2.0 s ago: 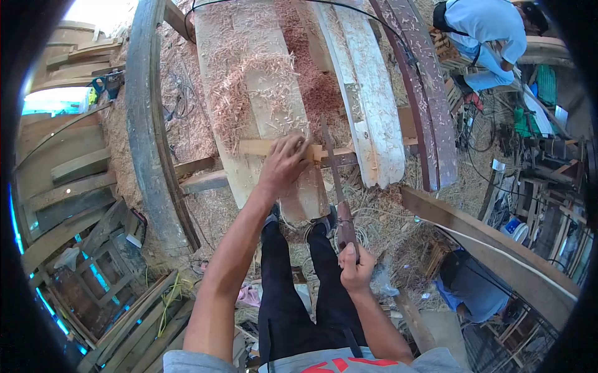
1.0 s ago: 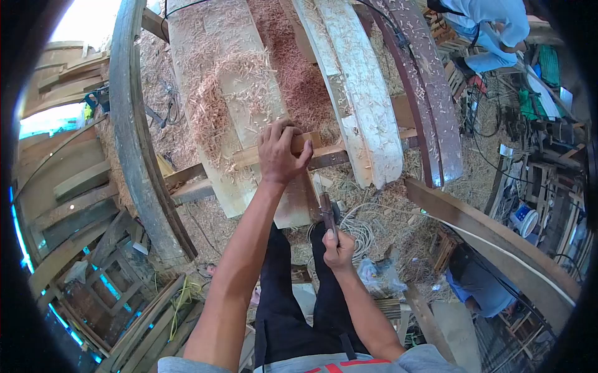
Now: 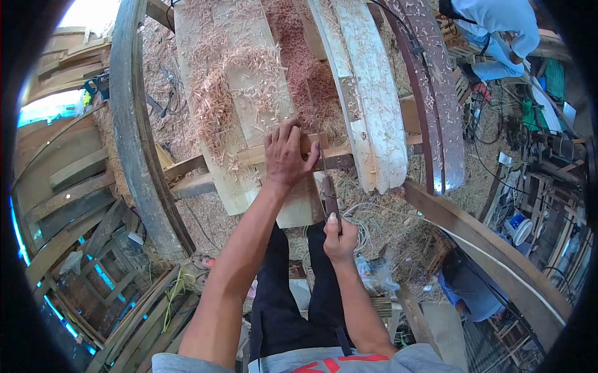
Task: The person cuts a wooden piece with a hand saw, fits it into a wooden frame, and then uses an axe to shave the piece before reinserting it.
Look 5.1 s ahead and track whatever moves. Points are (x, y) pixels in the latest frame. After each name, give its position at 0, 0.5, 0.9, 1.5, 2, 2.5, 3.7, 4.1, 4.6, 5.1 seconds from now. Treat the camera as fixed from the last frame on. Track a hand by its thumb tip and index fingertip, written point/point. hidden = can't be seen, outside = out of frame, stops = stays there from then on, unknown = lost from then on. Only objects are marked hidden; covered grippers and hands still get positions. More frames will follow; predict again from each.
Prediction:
hand saw with brown handle: (326, 175) (326, 175) (329, 190) (321, 178) (330, 175) (333, 175) (342, 147) (323, 136) (315, 92) (313, 83)
short light wooden piece: (283, 149) (276, 152) (280, 147) (278, 144) (275, 143) (273, 145) (267, 97) (267, 99) (268, 92) (269, 90)
left hand: (315, 146)/(301, 132) (313, 141)/(299, 132) (293, 104)/(261, 91) (289, 106)/(259, 92) (289, 106)/(258, 92) (299, 154)/(294, 126) (272, 86)/(279, 72) (278, 61)/(256, 45) (281, 62)/(258, 45) (285, 65)/(258, 45)
right hand: (331, 222)/(329, 234) (330, 231)/(327, 242) (335, 232)/(335, 244) (333, 226)/(332, 243) (345, 231)/(343, 250) (347, 234)/(340, 249) (354, 218)/(345, 234) (336, 199)/(331, 220) (316, 133)/(325, 156) (312, 110)/(321, 140)

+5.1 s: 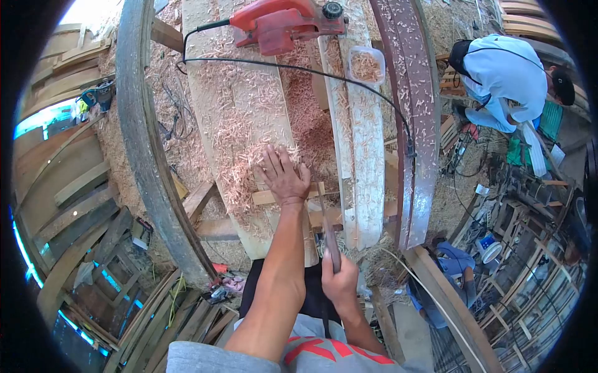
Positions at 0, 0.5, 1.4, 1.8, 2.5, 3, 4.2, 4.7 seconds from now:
hand saw with brown handle: (327, 222) (321, 198) (322, 208) (325, 206) (323, 229) (327, 228) (344, 272) outside
short light wooden piece: (290, 193) (288, 194) (285, 196) (289, 194) (290, 196) (291, 196) (297, 221) (255, 333)
right hand: (326, 252)/(328, 262) (319, 225)/(321, 236) (325, 240)/(320, 251) (330, 241)/(323, 249) (325, 259)/(323, 264) (331, 256)/(330, 264) (350, 296)/(345, 301) outside

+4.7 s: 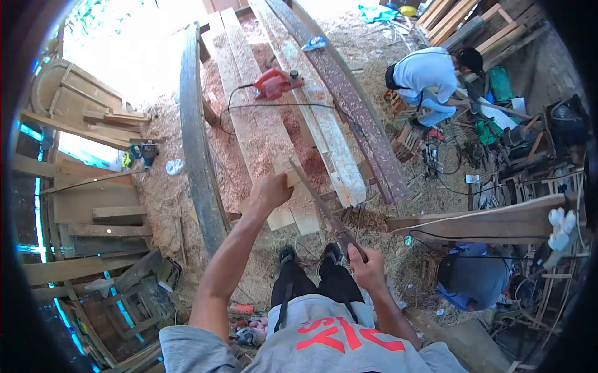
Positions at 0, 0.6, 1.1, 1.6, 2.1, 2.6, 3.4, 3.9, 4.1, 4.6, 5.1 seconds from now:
hand saw with brown handle: (327, 213) (348, 247) (329, 251) (319, 251) (321, 247) (324, 245) (328, 236) (330, 234) (325, 239) (343, 284) (399, 355)
short light wooden piece: (270, 191) (295, 230) (308, 217) (309, 219) (309, 218) (310, 215) (307, 215) (307, 216) (307, 217) (329, 236) (349, 315)
left hand: (292, 188)/(282, 183) (313, 235)/(309, 222) (323, 226)/(326, 211) (323, 207)/(321, 193) (319, 204)/(318, 192) (318, 202)/(317, 190) (315, 195)/(303, 185) unknown
right hand: (349, 249)/(352, 262) (336, 281)/(333, 289) (319, 272)/(316, 278) (310, 269)/(306, 274) (317, 265)/(312, 274) (319, 263)/(315, 276) (327, 252)/(322, 266) (330, 249)/(326, 259) (319, 256)/(315, 264) (336, 306)/(329, 316) (379, 353)/(371, 351)

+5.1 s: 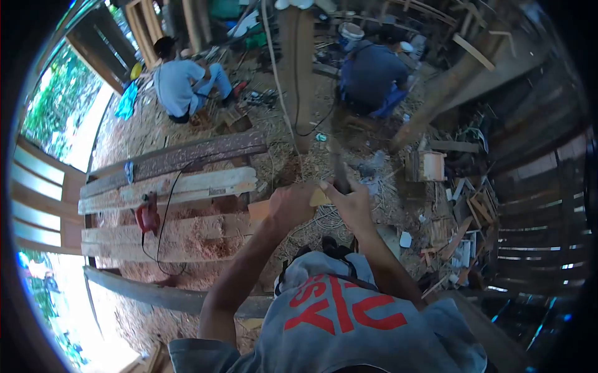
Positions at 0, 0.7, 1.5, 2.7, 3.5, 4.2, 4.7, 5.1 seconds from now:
hand saw with brown handle: (338, 163) (378, 165) (277, 167) (272, 209) (269, 207) stops
short light wooden piece: (290, 204) (335, 213) (249, 232) (248, 221) stops
left hand: (313, 204)/(312, 190) (356, 220)/(353, 209) (269, 220)/(263, 218) (253, 214)/(245, 208) (255, 217)/(246, 208) (253, 212)/(243, 209) stops
right hand: (324, 182)/(330, 190) (383, 197)/(371, 203) (288, 205)/(296, 209) (285, 210)/(294, 211) (279, 207)/(290, 211) (282, 208)/(291, 210) stops

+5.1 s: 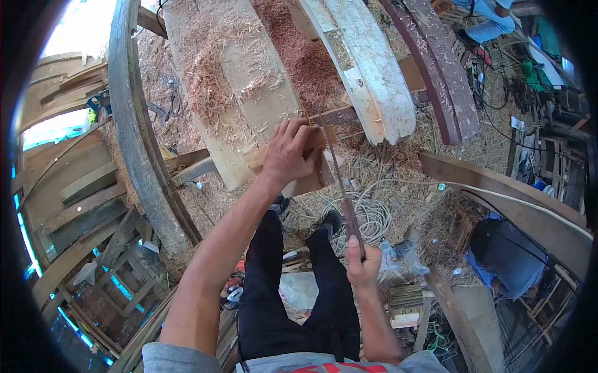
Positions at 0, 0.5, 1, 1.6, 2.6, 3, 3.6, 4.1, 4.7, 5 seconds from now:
hand saw with brown handle: (343, 191) (339, 192) (340, 184) (341, 163) (362, 201) (351, 206) (347, 210) (348, 210) (358, 182) (332, 152)
left hand: (315, 148)/(315, 128) (299, 101)/(267, 84) (294, 104)/(267, 86) (285, 103)/(264, 86) (312, 153)/(313, 139) (311, 155)/(312, 141) (319, 156)/(317, 144) (295, 114)/(269, 99) (293, 110)/(273, 100) (293, 109)/(274, 98)
right hand: (351, 239)/(350, 259) (350, 236)/(348, 259) (349, 215)/(347, 243) (357, 211)/(358, 232) (360, 253)/(357, 265) (353, 258)/(351, 270) (349, 256)/(350, 270) (355, 263)/(356, 278) (383, 227)/(387, 254) (345, 190)/(350, 213)

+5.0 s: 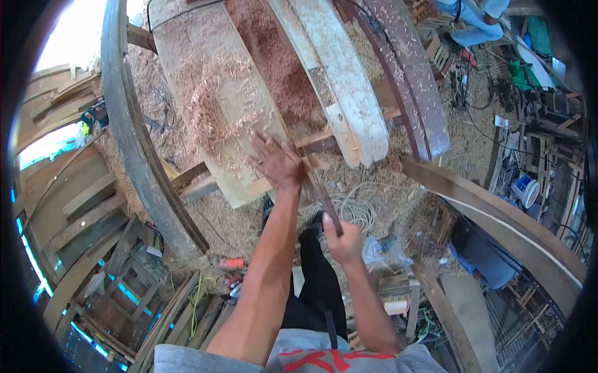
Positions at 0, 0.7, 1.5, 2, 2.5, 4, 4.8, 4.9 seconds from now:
hand saw with brown handle: (316, 185) (326, 194) (325, 207) (328, 205) (326, 204) (332, 199) (326, 214) (321, 194)
short light wooden piece: (283, 175) (278, 174) (282, 169) (282, 169) (281, 168) (278, 164) (279, 168) (278, 168)
left hand: (284, 142)/(267, 132) (288, 147)/(278, 133) (288, 137)/(270, 121) (288, 137)/(273, 121) (286, 138)/(273, 121) (288, 137)/(278, 121) (301, 168)/(299, 152) (301, 169)/(299, 152)
right hand: (325, 215)/(331, 229) (334, 220)/(335, 236) (330, 239)/(334, 247) (332, 243)/(335, 253) (332, 248)/(334, 257) (342, 240)/(343, 251) (334, 248)/(335, 259) (328, 229)/(331, 242)

